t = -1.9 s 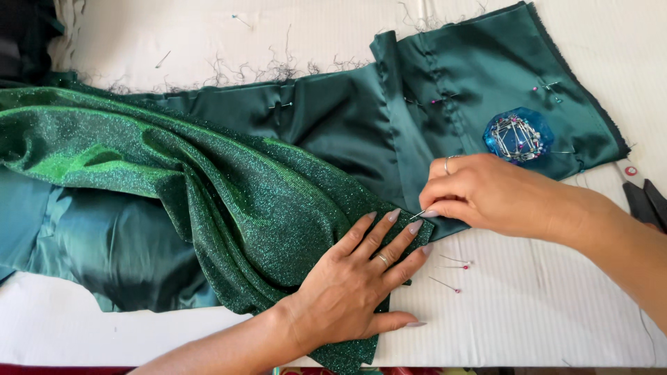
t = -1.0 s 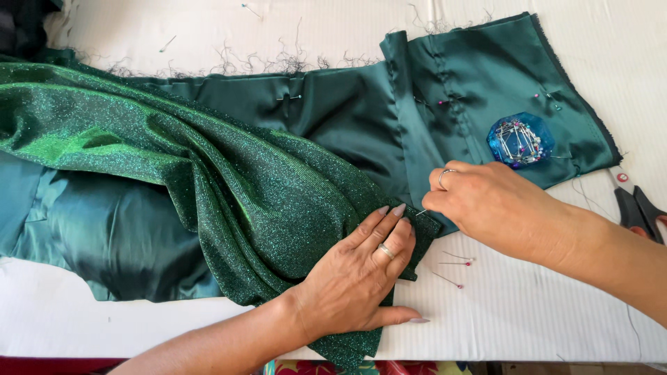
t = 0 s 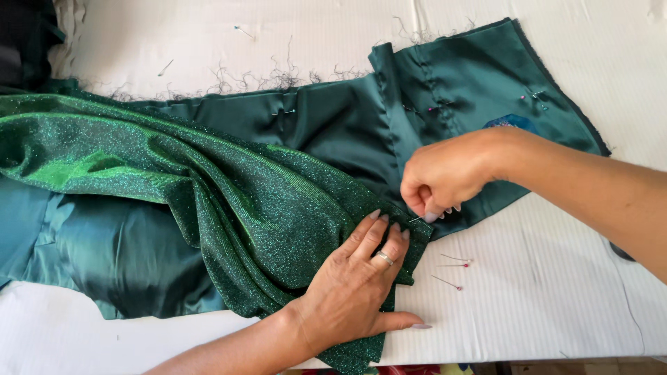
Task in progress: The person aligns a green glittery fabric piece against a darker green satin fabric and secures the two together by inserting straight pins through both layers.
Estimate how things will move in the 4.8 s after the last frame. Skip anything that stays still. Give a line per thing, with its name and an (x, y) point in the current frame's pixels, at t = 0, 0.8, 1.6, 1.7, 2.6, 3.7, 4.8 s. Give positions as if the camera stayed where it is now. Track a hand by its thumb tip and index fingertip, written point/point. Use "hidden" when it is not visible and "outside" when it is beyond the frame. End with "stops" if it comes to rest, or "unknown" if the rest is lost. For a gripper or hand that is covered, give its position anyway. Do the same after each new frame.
left hand: (427, 330)/(408, 234) (424, 328)/(406, 231) (424, 327)/(404, 233) (424, 328)/(405, 234) (427, 331)/(409, 237) (365, 255)/(355, 236) (388, 301)/(394, 269)
right hand: (433, 215)/(435, 218) (428, 215)/(435, 223) (424, 216)/(423, 224) (424, 217)/(423, 224) (423, 227)/(432, 221) (406, 276)/(420, 255) (405, 273)/(420, 259)

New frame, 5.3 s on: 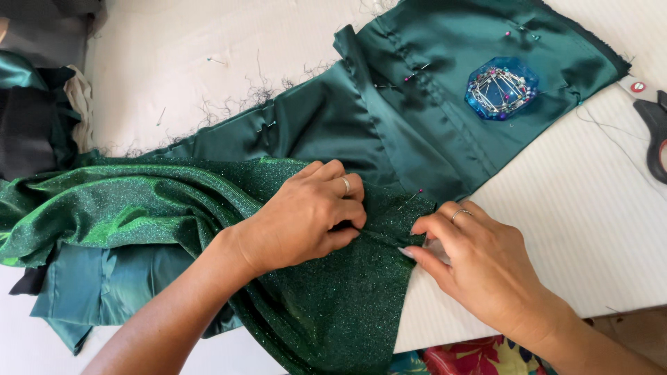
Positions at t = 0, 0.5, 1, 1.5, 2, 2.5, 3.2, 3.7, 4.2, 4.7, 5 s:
green glittery fabric: (245, 208) (241, 206) (237, 201) (240, 200) (241, 203) (232, 205) (239, 239) (247, 234) (253, 233) (259, 229) (253, 226)
left hand: (361, 231)/(353, 227) (361, 219)/(357, 213) (363, 210)/(356, 200) (379, 219)/(366, 216) (381, 214)/(365, 211) (384, 213)/(368, 201) (312, 210)/(303, 198) (285, 187)/(267, 197) (415, 279)/(400, 238) (430, 301)/(404, 230) (427, 309)/(407, 232)
right hand: (406, 252)/(422, 237) (415, 241)/(427, 234) (414, 227)/(435, 232) (412, 223)/(437, 232) (413, 226)/(435, 233) (414, 226)/(438, 231) (420, 231)/(399, 221) (418, 237)/(402, 222) (421, 235)/(407, 223) (436, 222)/(409, 209) (451, 230)/(434, 217)

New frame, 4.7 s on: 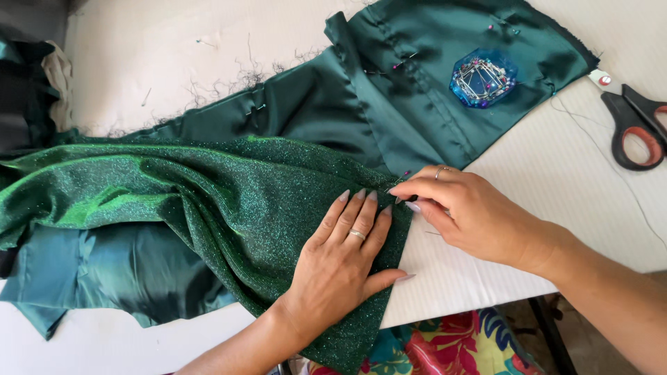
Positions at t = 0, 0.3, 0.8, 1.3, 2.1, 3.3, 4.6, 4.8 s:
green glittery fabric: (245, 206) (239, 204) (234, 208) stops
straight pin with pink head: hidden (438, 234) (445, 238) (434, 217) hidden hidden hidden hidden
left hand: (411, 277)/(388, 209) (409, 285)/(390, 211) (398, 267)/(388, 213) (402, 273)/(388, 212) (404, 281)/(386, 210) (404, 281)/(385, 210) (404, 286)/(384, 211) (404, 286)/(383, 211)
right hand: (419, 203)/(393, 190) (432, 210)/(416, 197) (461, 247)/(460, 238) (453, 215)/(456, 220) (412, 199)/(405, 200) (395, 191)/(399, 185) (387, 191)/(405, 189) (389, 187)/(409, 183)

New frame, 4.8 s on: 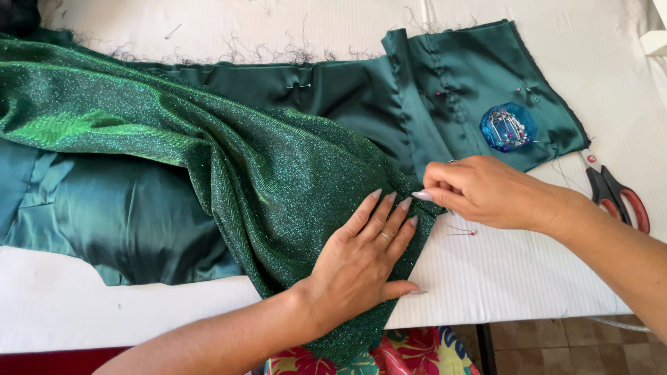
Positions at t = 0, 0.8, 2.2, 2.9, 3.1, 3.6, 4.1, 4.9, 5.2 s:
left hand: (419, 293)/(416, 218) (419, 293)/(414, 221) (421, 300)/(414, 221) (419, 304)/(403, 210) stops
right hand: (425, 198)/(443, 199) (426, 211)/(449, 213) (437, 203)/(443, 214) (441, 201)/(434, 214) (436, 204)/(431, 212) (438, 200)/(432, 211) (437, 205)/(431, 213) (431, 210)/(425, 215) (432, 208)/(425, 214)

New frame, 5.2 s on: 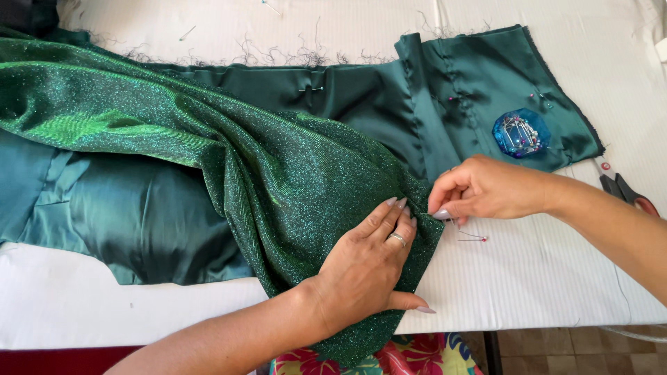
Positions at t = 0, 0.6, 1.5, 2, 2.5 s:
green glittery fabric: (271, 175) (270, 176) (287, 185) (290, 185) (280, 185)
left hand: (428, 314)/(411, 215) (422, 316)/(411, 215) (440, 315)/(429, 218) (442, 316)/(435, 222) (437, 317)/(438, 227)
right hand: (442, 213)/(434, 218) (435, 214)/(426, 217) (465, 229)/(454, 208) (450, 251)/(448, 211) (446, 272)/(450, 208)

